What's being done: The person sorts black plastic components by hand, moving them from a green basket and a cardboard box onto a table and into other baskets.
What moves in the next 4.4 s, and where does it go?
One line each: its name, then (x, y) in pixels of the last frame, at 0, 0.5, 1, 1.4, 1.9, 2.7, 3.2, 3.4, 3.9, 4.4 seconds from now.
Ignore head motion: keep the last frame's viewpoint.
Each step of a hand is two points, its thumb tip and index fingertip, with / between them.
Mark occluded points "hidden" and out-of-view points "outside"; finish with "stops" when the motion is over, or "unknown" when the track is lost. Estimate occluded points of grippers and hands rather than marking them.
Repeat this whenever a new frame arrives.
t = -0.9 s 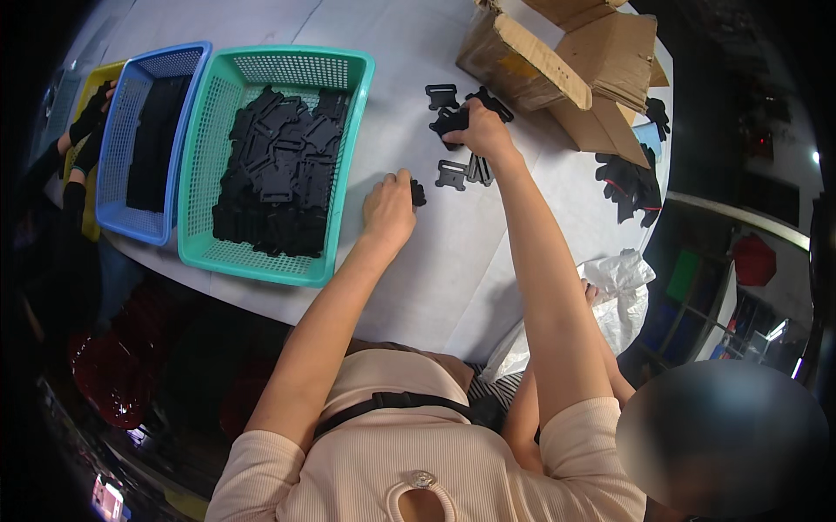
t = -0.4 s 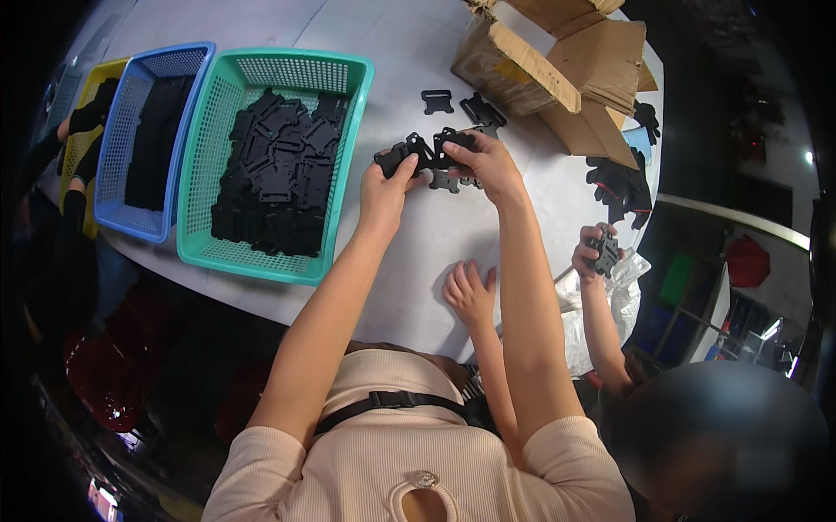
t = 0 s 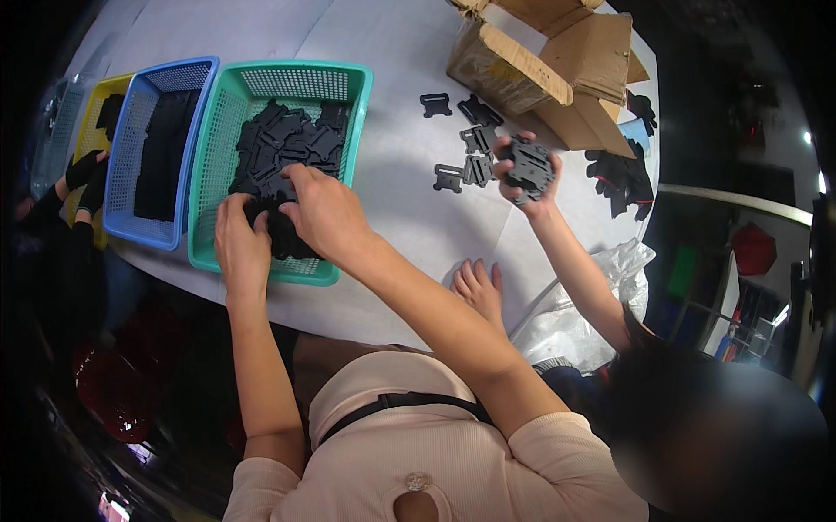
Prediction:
black plastic buckle: (435, 104) (435, 104) (435, 104) (435, 104) (436, 103) (419, 169) (411, 168) (418, 166) hidden hidden
black plastic buckle: (448, 177) (449, 177) (450, 176) (434, 179) (405, 180) (424, 195) (418, 196) (424, 193) (434, 198) (427, 213)
small bunch of black buckles: (477, 170) (472, 170) (468, 171) (453, 151) (439, 112) (417, 182) (409, 181) (416, 179) (431, 181) (457, 173)
black plastic buckle: (477, 140) (477, 140) (477, 140) (477, 140) (477, 140) (469, 148) (460, 149) (462, 156) (445, 160) (467, 166)
left hand: (257, 210)/(246, 197) (423, 230)/(425, 221) (445, 193)/(436, 170) (438, 192)/(427, 179) (397, 180)/(398, 167) (417, 178)/(421, 176) (409, 176)/(416, 175) (414, 175)/(420, 173) (428, 194)/(427, 174) (416, 215)/(410, 180)
right hand: (292, 203)/(298, 172) (426, 168)/(438, 152) (458, 183)/(483, 171) (448, 154)/(460, 143) (441, 126)/(442, 92) (467, 152)/(478, 136) (453, 168)/(471, 148) (449, 168)/(467, 149) (442, 161)/(447, 161) (465, 162)/(458, 157)

